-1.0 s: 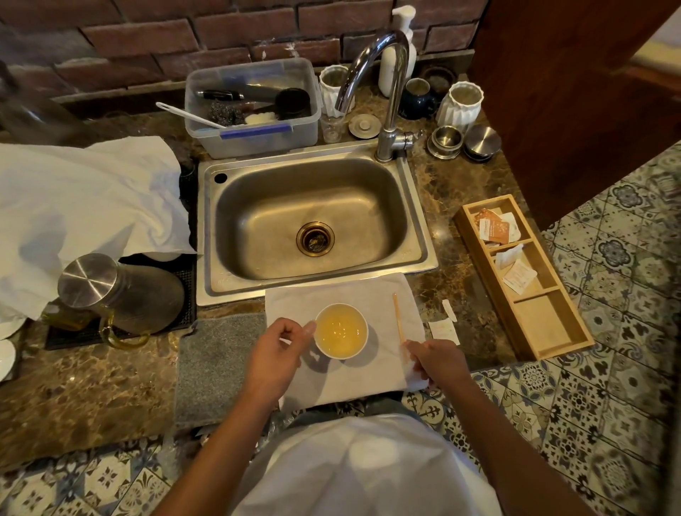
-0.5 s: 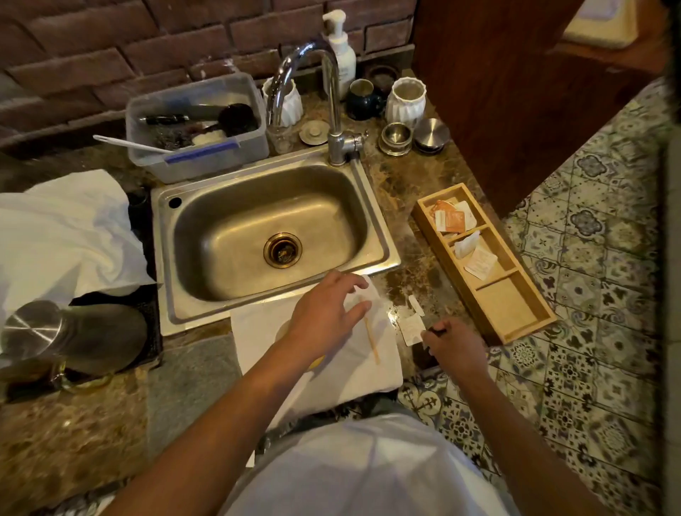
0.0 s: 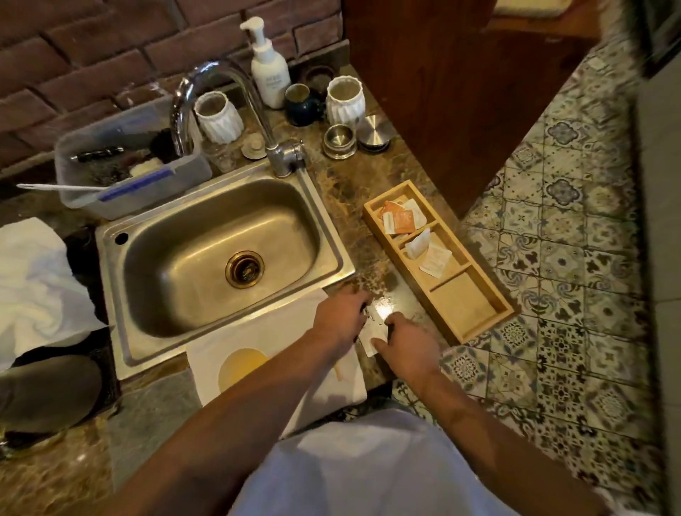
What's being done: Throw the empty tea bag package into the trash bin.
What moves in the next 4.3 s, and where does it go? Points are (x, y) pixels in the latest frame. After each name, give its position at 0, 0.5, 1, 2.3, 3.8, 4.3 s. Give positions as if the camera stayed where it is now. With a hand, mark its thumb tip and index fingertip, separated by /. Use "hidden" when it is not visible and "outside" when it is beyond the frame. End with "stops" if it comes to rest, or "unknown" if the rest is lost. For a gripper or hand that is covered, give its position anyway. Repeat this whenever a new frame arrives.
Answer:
empty white tea bag package: (372, 337) (370, 340) (375, 345) (215, 334) outside outside
torn white wrapper strip: (375, 314) (373, 311) (377, 312) (152, 365) outside outside
left hand: (362, 312)/(368, 297) (363, 306)/(364, 307) (375, 312)/(366, 311) (150, 365)/(156, 378) outside outside
right hand: (372, 336)/(387, 320) (374, 335)/(381, 326) (379, 334)/(386, 330) (217, 337)/(230, 346) outside outside

